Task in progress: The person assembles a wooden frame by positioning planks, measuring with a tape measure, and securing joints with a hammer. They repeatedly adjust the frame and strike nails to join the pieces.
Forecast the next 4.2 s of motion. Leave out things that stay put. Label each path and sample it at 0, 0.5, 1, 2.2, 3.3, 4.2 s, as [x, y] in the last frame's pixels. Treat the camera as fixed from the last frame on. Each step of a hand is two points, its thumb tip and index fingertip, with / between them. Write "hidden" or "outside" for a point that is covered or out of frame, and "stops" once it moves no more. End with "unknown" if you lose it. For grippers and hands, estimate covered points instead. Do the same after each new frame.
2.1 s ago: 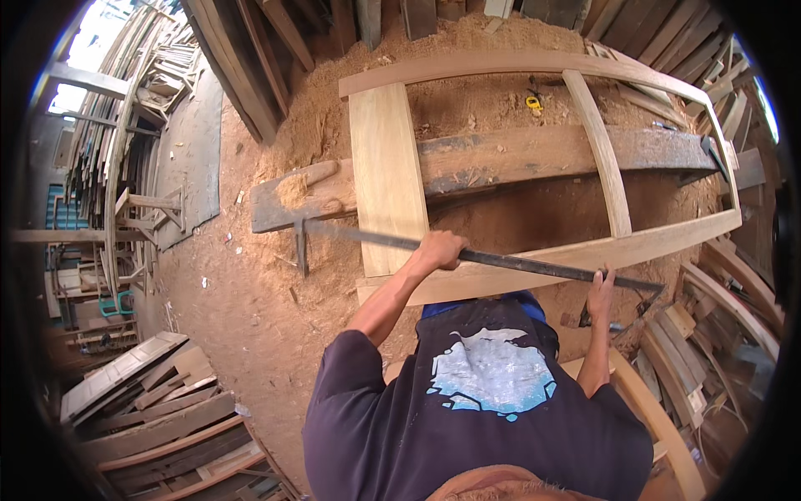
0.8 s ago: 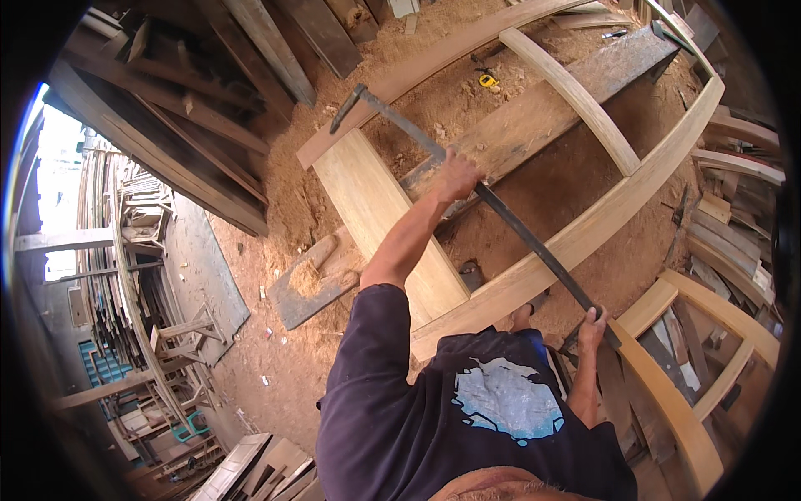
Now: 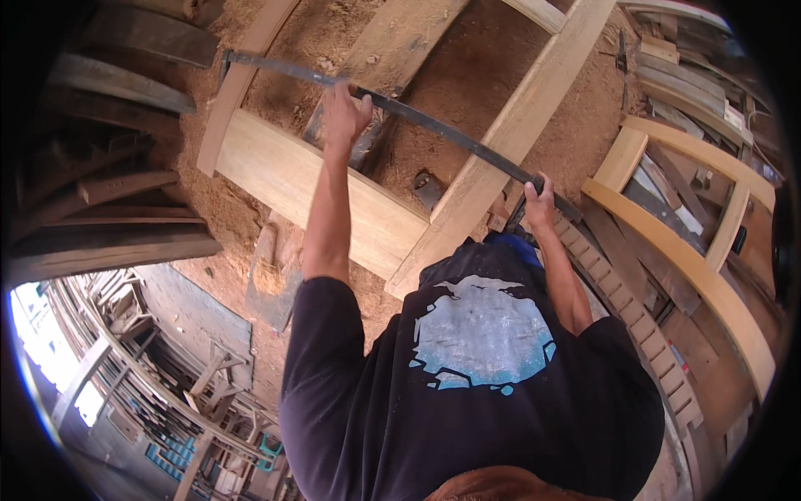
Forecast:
long metal bar clamp: [403, 110] [416, 118] [412, 128] [381, 115] [352, 56] [352, 56]
left hand: [367, 98]/[356, 88] [403, 100]/[402, 104] [401, 108]/[400, 111] [404, 267]/[397, 267] [380, 248]/[360, 246] [458, 218]/[430, 192]
right hand: [529, 182]/[540, 171] [527, 180]/[541, 172] [509, 185]/[520, 179] [512, 189]/[529, 174] [556, 205]/[552, 196] [589, 214]/[585, 213]

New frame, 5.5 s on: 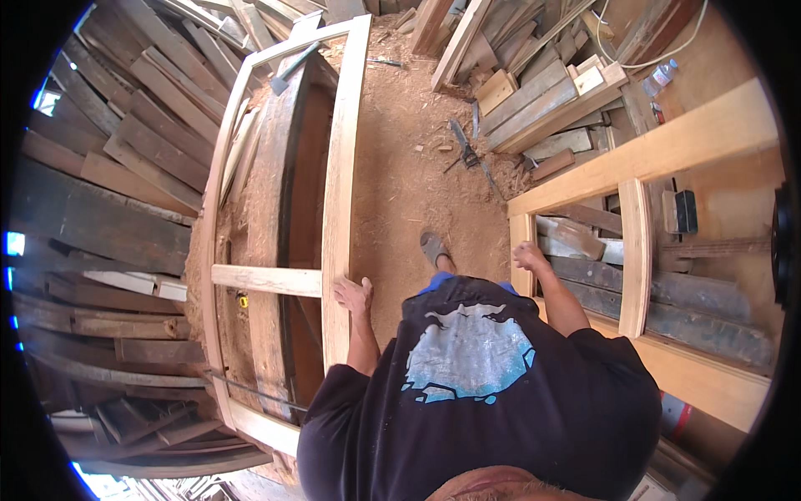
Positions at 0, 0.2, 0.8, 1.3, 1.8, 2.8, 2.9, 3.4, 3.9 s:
left hand: [364, 278]/[340, 273] [365, 246]/[341, 236] [359, 235]/[338, 223] [362, 233]/[340, 223] [359, 226]/[329, 214] [360, 227]/[335, 217] [358, 227]/[333, 219] [359, 224]/[325, 210] [358, 222]/[325, 208]
right hand: [511, 250]/[511, 253] [544, 240]/[542, 245] [500, 187]/[499, 192] [514, 198]/[514, 203] [515, 200]/[514, 205] [504, 171]/[504, 176] [496, 166]/[496, 171] [498, 164]/[501, 171] [494, 154]/[496, 161]

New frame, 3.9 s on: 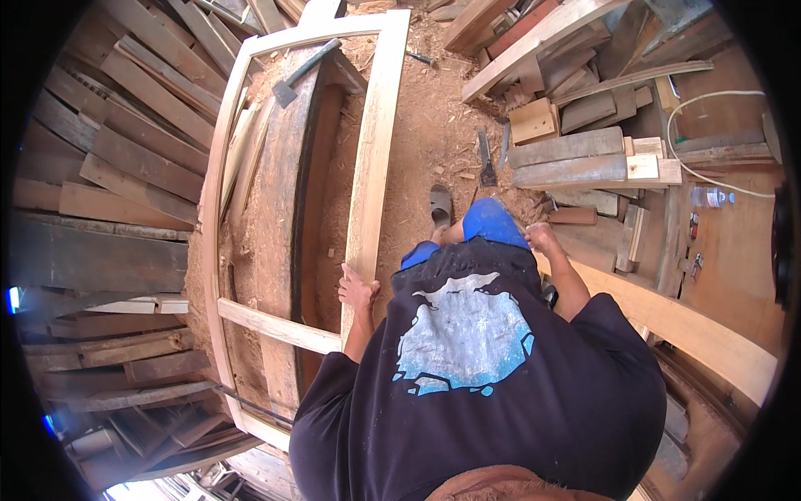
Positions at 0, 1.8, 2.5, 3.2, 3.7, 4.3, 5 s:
right hand: [526, 231]/[526, 239] [538, 251]/[539, 254] [534, 225]/[535, 228] [514, 207]/[514, 213] [541, 238]/[540, 244] [493, 195]/[491, 197] [526, 281]/[526, 285]

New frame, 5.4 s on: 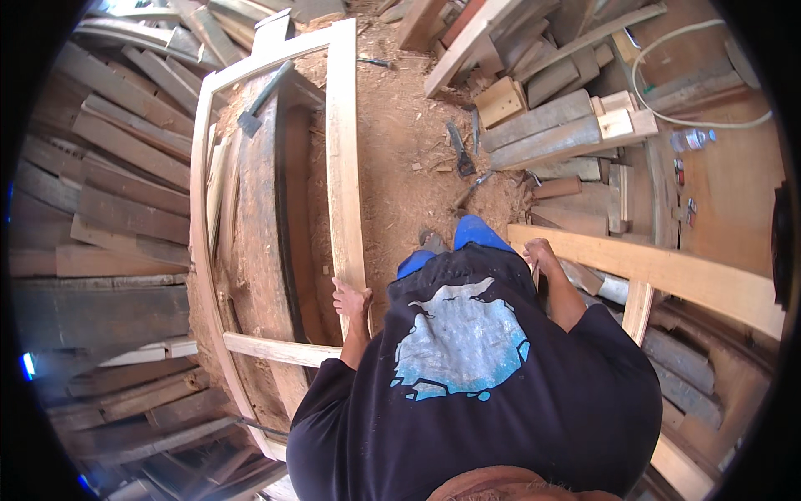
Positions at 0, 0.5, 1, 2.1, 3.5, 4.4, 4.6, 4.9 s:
dark square-headed hammer: [264, 98] [264, 98] [264, 98] [264, 98] [302, 120] [372, 128] [349, 138] [294, 185]
left hand: [369, 291]/[331, 279] [372, 275]/[343, 274] [409, 283]/[411, 285] [403, 259]/[408, 259] [339, 252]/[327, 255] [356, 251]/[340, 257] [360, 266]/[340, 279] [360, 311]/[349, 334]
right hand: [527, 243]/[527, 253] [500, 200]/[504, 202] [388, 140]/[394, 141] [296, 95]/[286, 81] [332, 127]/[332, 129] [368, 113]/[369, 115] [346, 128]/[350, 130] [301, 184]/[308, 183]

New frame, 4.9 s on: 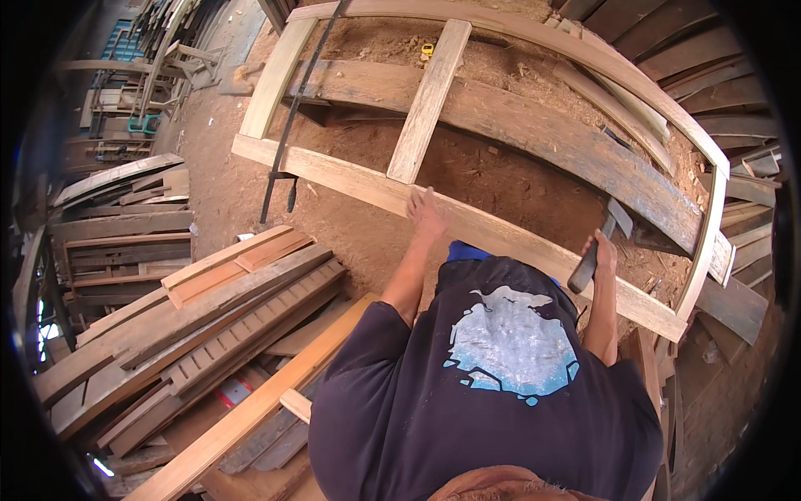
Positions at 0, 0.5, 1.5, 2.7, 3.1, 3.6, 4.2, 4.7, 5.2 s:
dark square-headed hammer: [602, 240] [539, 166] [526, 153] [524, 156] [530, 164] [423, 164] [275, 163] [251, 162] [238, 178]
left hand: [449, 211]/[428, 187] [414, 154]/[392, 134] [439, 99]/[434, 91] [406, 162]/[392, 138] [403, 205]/[389, 181] [390, 212]/[391, 202] [280, 227]/[284, 233] [284, 234]/[289, 236] [259, 209]/[266, 210]
right hand: [596, 229]/[593, 236] [538, 169]/[540, 177] [530, 180]/[536, 190] [527, 163]/[528, 170] [527, 165]/[529, 173] [434, 162]/[441, 169] [291, 166]/[298, 168] [266, 166]/[271, 169] [257, 183]/[261, 185]

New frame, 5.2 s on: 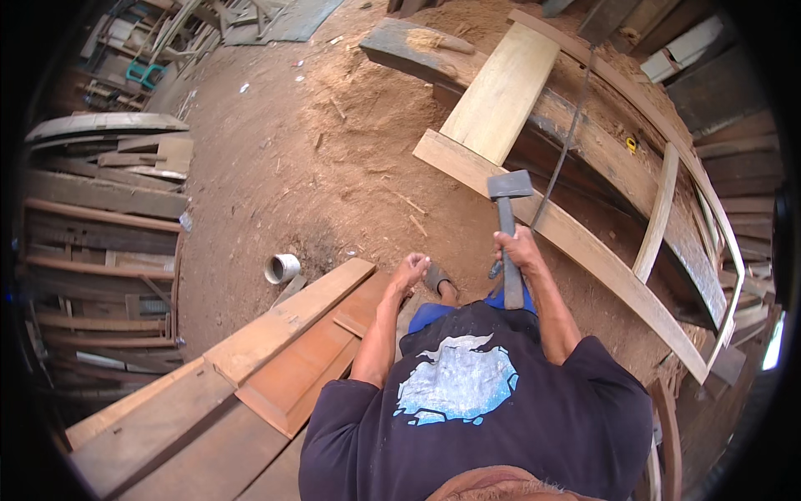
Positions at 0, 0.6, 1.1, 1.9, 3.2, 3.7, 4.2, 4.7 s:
long metal bar clamp: [561, 160] [561, 160] [561, 160] [561, 166] [579, 100] stops
dark square-headed hammer: [508, 228] [410, 233] [369, 177] [377, 175] [553, 106] stops
left hand: [431, 259]/[428, 259] [403, 210]/[404, 213] [385, 169]/[375, 158] [390, 171]/[387, 161] [487, 89]/[471, 74] stops
right hand: [497, 235]/[501, 240] [447, 241]/[447, 240] [539, 244]/[545, 248] [533, 237]/[540, 242] [551, 92]/[550, 95] [551, 86]/[556, 90] stops

